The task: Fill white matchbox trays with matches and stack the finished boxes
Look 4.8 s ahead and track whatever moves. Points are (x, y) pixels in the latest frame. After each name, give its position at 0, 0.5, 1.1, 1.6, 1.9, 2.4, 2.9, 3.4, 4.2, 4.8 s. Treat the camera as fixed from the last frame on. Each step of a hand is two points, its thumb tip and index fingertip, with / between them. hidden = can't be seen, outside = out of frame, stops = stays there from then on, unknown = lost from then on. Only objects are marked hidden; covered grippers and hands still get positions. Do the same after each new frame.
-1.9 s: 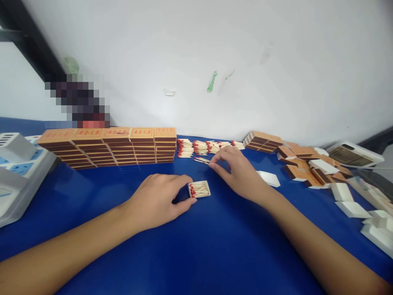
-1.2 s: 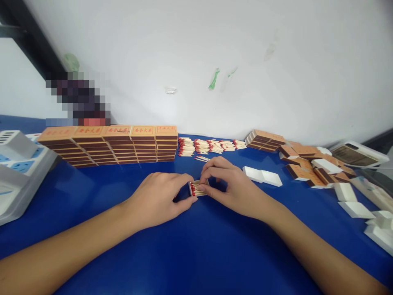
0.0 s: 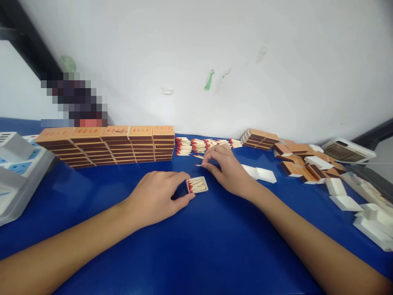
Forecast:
red-tipped match: (200, 166) (195, 182) (196, 183) hidden hidden hidden hidden hidden hidden hidden
red-tipped match: hidden hidden hidden (200, 157) (200, 159) (205, 168) (197, 181) hidden hidden hidden
right hand: (204, 163)/(205, 166) (201, 182)/(201, 186) (199, 185)/(201, 189) (208, 162)/(207, 165) (206, 159)/(207, 163) (211, 167)/(212, 171) (205, 176)/(204, 180) (207, 169)/(208, 173) (209, 164)/(211, 169) (189, 158)/(187, 158)

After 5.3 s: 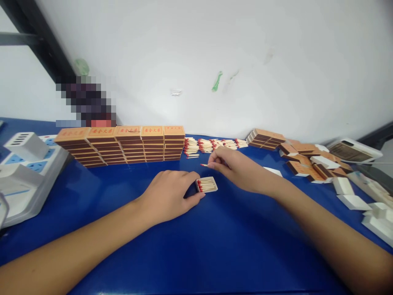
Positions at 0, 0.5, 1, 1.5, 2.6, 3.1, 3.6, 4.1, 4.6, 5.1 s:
red-tipped match: (206, 166) (206, 183) (205, 183) hidden hidden hidden hidden hidden hidden hidden
red-tipped match: hidden hidden hidden hidden hidden (201, 163) (206, 184) hidden hidden hidden
red-tipped match: hidden hidden hidden hidden hidden hidden (203, 166) (202, 165) (216, 164) (207, 178)
right hand: (211, 163)/(213, 169) (213, 181)/(213, 188) (213, 181)/(212, 187) (198, 159)/(200, 159) (205, 165)/(207, 168) (207, 162)/(211, 166) (214, 183)/(217, 188) (201, 163)/(208, 168) (215, 163)/(211, 162) (208, 175)/(208, 178)

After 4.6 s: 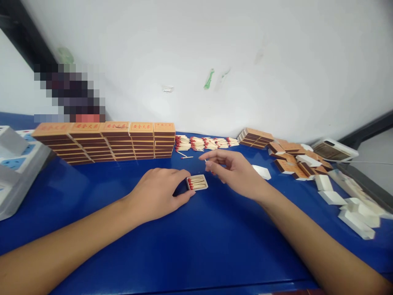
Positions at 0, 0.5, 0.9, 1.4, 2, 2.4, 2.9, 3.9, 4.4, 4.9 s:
white matchbox tray: (197, 183) (197, 182) (196, 184) (196, 183) (191, 178) (192, 179) (189, 180) (193, 180) stops
red-tipped match: (206, 162) (197, 176) (196, 180) hidden hidden hidden hidden hidden hidden hidden
red-tipped match: (187, 157) (187, 157) (187, 157) (185, 158) (190, 176) (191, 177) hidden hidden hidden hidden
red-tipped match: (182, 154) (182, 154) (182, 154) (182, 154) (182, 154) (182, 154) (182, 154) (182, 154) (182, 154) (193, 161)
right hand: (205, 161)/(201, 160) (198, 173)/(198, 175) (199, 179)/(197, 176) (190, 159)/(193, 161) (195, 177)/(199, 181) (198, 177)/(200, 179) (191, 180)/(194, 181) (197, 181)/(199, 184) (192, 170)/(196, 174) (196, 160)/(201, 165)

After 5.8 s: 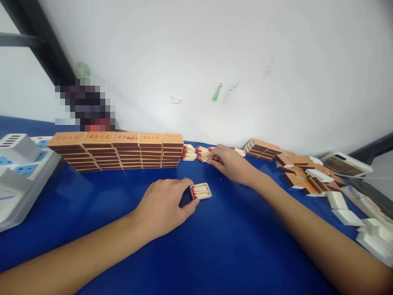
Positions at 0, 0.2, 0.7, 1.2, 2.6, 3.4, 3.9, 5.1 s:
red-tipped match: hidden (203, 164) (217, 181) (222, 185) (203, 190) hidden hidden hidden
red-tipped match: hidden hidden (222, 178) (222, 178) hidden hidden (224, 174) (205, 191)
right hand: (210, 160)/(212, 163) (211, 164)/(212, 168) (228, 178)/(228, 185) (231, 182)/(233, 189) (210, 188)/(210, 191) (218, 188)/(218, 191) (228, 174)/(227, 175) (209, 188)/(206, 190)

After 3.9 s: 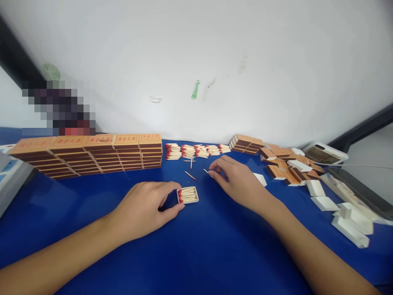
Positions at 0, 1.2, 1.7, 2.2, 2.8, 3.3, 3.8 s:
red-tipped match: (207, 172) (185, 191) hidden hidden hidden hidden hidden
red-tipped match: (190, 175) (190, 175) (191, 175) (201, 173) (184, 190) hidden hidden
right hand: (211, 172)/(211, 173) (191, 187)/(188, 189) (196, 174)/(197, 178) (206, 174)/(192, 172) (188, 189)/(188, 191) (191, 188)/(189, 192) (191, 191)/(189, 193)

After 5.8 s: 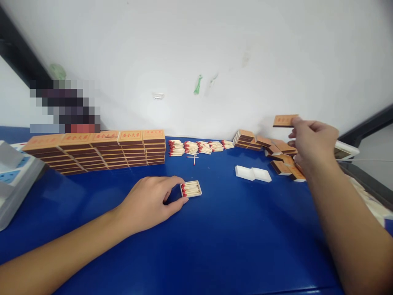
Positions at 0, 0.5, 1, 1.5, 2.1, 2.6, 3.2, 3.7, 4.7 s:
white matchbox tray: (192, 189) (192, 189) (192, 189) (206, 174) (213, 174) (212, 171) (211, 170) (211, 173) hidden
orange matchbox sleeve: (285, 121) (193, 176) (188, 172) (186, 170) (190, 175) (192, 175) (192, 173) (193, 174) (198, 187)
left hand: (185, 197)/(184, 188) (184, 191)/(181, 166) (179, 182)/(179, 167) (178, 180)/(177, 165) (180, 184)/(182, 167) (183, 187)/(184, 171) (184, 187)/(183, 168) (184, 185)/(184, 166) (190, 200)/(190, 180)
right hand: (289, 121)/(290, 129) (198, 172)/(206, 183) (198, 181)/(202, 173) (210, 182)/(209, 172) (219, 179)/(212, 166) (216, 176)/(211, 166) (210, 171)/(209, 168) (205, 170)/(201, 172) (208, 184)/(196, 159)

